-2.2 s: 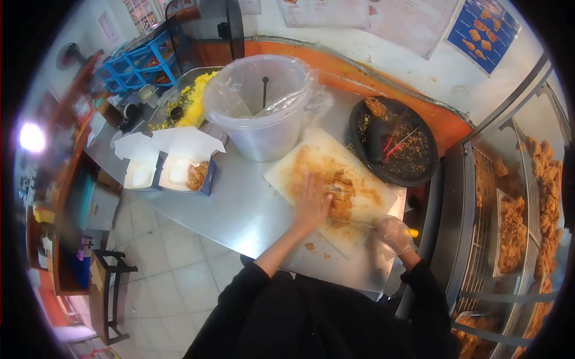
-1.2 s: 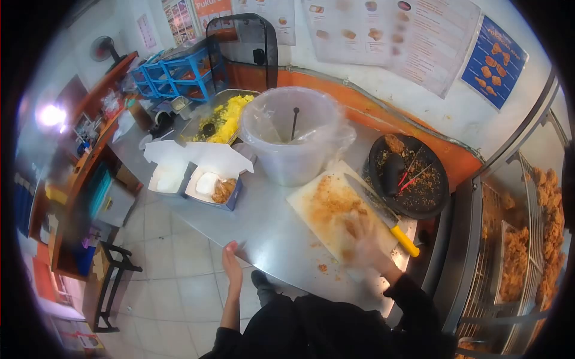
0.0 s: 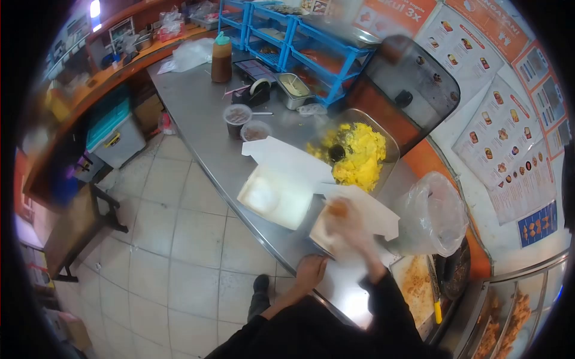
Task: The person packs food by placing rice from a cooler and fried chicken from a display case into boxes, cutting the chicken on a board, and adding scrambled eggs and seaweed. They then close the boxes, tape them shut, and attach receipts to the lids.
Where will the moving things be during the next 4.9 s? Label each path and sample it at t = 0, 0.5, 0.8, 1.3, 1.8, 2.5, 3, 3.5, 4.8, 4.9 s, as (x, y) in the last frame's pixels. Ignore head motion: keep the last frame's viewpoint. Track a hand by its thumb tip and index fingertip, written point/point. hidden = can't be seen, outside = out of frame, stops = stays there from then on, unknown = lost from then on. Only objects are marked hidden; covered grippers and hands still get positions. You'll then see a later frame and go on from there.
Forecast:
fried chicken piece: (338, 209) (291, 203) stops
paper receipt: hidden hidden hidden hidden hidden (201, 116) (221, 50) (243, 50) (250, 61) (246, 61)
small black egg scoop: (337, 152) (337, 152) (337, 152) (337, 152) (337, 152) (337, 152) (356, 145) (373, 140) (367, 127) (368, 132)
left hand: (325, 259)/(325, 256) (330, 263)/(330, 261) (454, 329)/(451, 328) unknown
right hand: (330, 215)/(334, 201) (409, 284)/(415, 268) outside unknown

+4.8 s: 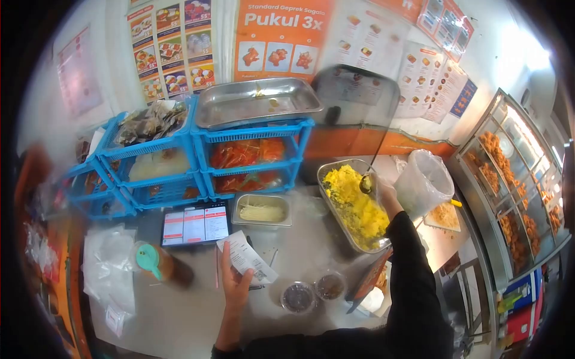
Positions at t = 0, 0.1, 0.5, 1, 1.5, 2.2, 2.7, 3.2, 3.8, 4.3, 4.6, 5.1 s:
paper receipt: (248, 258) (249, 264) (273, 282) (323, 280) (336, 263) (341, 268) (346, 273) (373, 269) (374, 256) (408, 198) (406, 179) (403, 166)
small black egg scoop: (367, 184) (369, 186) (428, 251) (395, 280) (378, 182) (344, 182) (381, 172) (417, 244) (414, 207) (346, 208) stops
long black spoon: hidden hidden hidden hidden hidden hidden hidden hidden hidden hidden (415, 178) (423, 186)
left hand: (252, 269)/(226, 239) (253, 274)/(227, 243) (275, 292)/(252, 259) (321, 290)/(309, 257) (338, 270)/(313, 246) (345, 275)/(317, 260) (350, 281)/(325, 258) (371, 277)/(362, 250) (374, 266)/(365, 237) (409, 206)/(404, 179) (409, 187)/(399, 163) (406, 173)/(399, 154)
right hand: (372, 172)/(369, 174) (374, 175)/(370, 174) (424, 248)/(425, 234) (401, 282)/(406, 267) (387, 187)/(377, 180) (351, 181)/(350, 178) (390, 169)/(385, 170) (422, 247)/(423, 237) (427, 216)/(427, 203) (446, 167)/(441, 163) (423, 177)/(418, 177) (425, 177)/(425, 177)

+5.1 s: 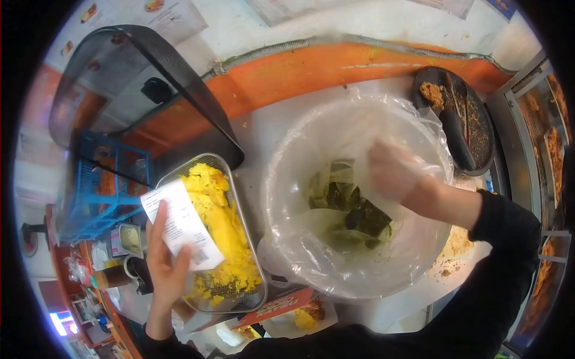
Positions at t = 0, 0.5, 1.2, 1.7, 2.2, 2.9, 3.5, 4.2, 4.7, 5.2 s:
paper receipt: (183, 226) (248, 181) (245, 173) (246, 174) (171, 234) outside (173, 342) (248, 232) (251, 233) (239, 232)
long black spoon: (361, 205) hidden hidden (396, 230) (415, 235) (293, 338) (403, 296) hidden hidden (405, 225)
left hand: (183, 247)/(159, 201) (280, 234)/(261, 187) (275, 228)/(250, 168) (277, 226)/(252, 169) (194, 262)/(143, 215) outside/(136, 358) (175, 342)/(140, 327) (281, 255)/(242, 204) (282, 254)/(248, 203) (270, 251)/(226, 209)
right hand: (384, 170)/(387, 169) (406, 213)/(407, 212) (407, 217)/(408, 214) (412, 202)/(420, 195) (478, 211)/(456, 204) (330, 342)/(314, 338) (454, 304)/(444, 288) (367, 199)/(371, 198) (393, 213)/(395, 210) (427, 193)/(424, 188)

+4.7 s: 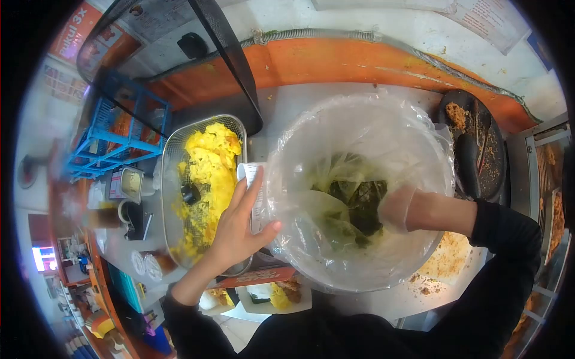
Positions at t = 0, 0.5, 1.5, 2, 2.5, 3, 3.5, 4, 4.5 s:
fried chicken piece: (218, 294) (218, 294) (218, 294) (218, 294) (218, 294) (218, 294) (194, 291) (143, 264) (140, 264)
paper receipt: (254, 196) (243, 192) (129, 318) (136, 321) (135, 329) (162, 298) (142, 276) stops
long black spoon: hidden (401, 225) (222, 300) (209, 298) (309, 276) hidden hidden hidden hidden
takeout box with rice: (215, 300) (215, 300) (215, 300) (215, 300) (215, 300) (206, 296) (188, 295) (136, 266) (132, 264)
takeout box with rice: (273, 295) (273, 295) (273, 295) (273, 295) (273, 295) (273, 295) (273, 295) (273, 295) (262, 289)
left hand: (278, 223)/(259, 166) (268, 217)/(237, 166) (138, 317)/(112, 300) (147, 322)/(122, 301) (151, 330)/(120, 310) (167, 298)/(149, 287) (146, 277)/(137, 264) (143, 269)/(128, 253) (144, 271)/(130, 254)
right hand: (392, 214)/(394, 212) (429, 202)/(427, 198) (244, 318)/(252, 318) (224, 308)/(212, 302) (329, 317)/(349, 301) (204, 321)/(205, 317) (176, 309)/(176, 306) (131, 282)/(131, 279) (243, 306)/(246, 306)

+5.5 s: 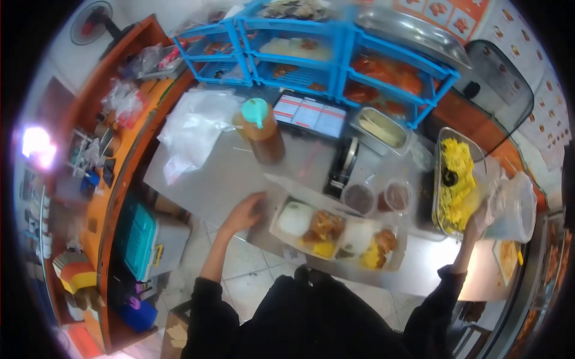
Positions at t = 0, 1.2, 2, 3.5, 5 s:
sauce squeeze bottle with teal cap: (262, 132) (262, 132) (262, 132) (262, 132) (238, 141)
pack of small zip bags with label: (176, 168) (167, 166) (189, 157) (174, 167) (174, 167)
small clear zip bag: hidden hidden hidden (182, 173) (181, 155)
left hand: (264, 215)/(266, 191) (187, 166)/(181, 146) (185, 168)/(177, 145) (181, 165)/(182, 159) (182, 163)/(188, 137)
right hand: (486, 201)/(498, 196) (192, 150)/(190, 146) (193, 152)/(194, 152) (187, 175)/(189, 170) (238, 135)/(249, 135)

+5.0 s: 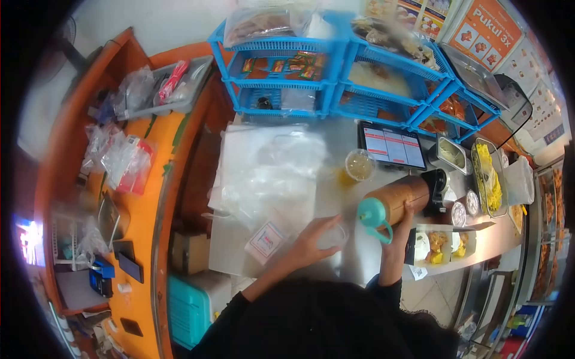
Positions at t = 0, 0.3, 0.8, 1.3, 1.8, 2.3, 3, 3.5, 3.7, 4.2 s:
sauce squeeze bottle with teal cap: (394, 202) (408, 209) (395, 212) (401, 188) stops
pack of small zip bags with label: (266, 241) (266, 241) (266, 241) (266, 241) (266, 241) (266, 241) (260, 236) (280, 229) (284, 233) (270, 240)
small clear zip bag: (332, 237) (337, 249) (340, 247) (355, 226) (371, 266) (388, 304) (402, 256) hidden hidden hidden
small clear zip bag: hidden hidden hidden hidden hidden hidden hidden hidden (284, 232) (297, 231)
left hand: (338, 246)/(336, 212) (336, 256)/(339, 229) (342, 255)/(343, 229) (345, 215)/(358, 191) (363, 261)/(367, 257) (387, 298)/(387, 297) (294, 234)/(269, 212) (289, 239)/(271, 220) (289, 241)/(271, 220) (283, 239)/(290, 225)
right hand: (407, 199)/(395, 192) (402, 221)/(422, 204) (404, 214)/(404, 200) (416, 205)/(392, 193) (387, 271)/(388, 263) (396, 303)/(422, 269) (398, 277)/(400, 264) (280, 233)/(282, 228) (281, 235)/(289, 232) (301, 229)/(314, 229)

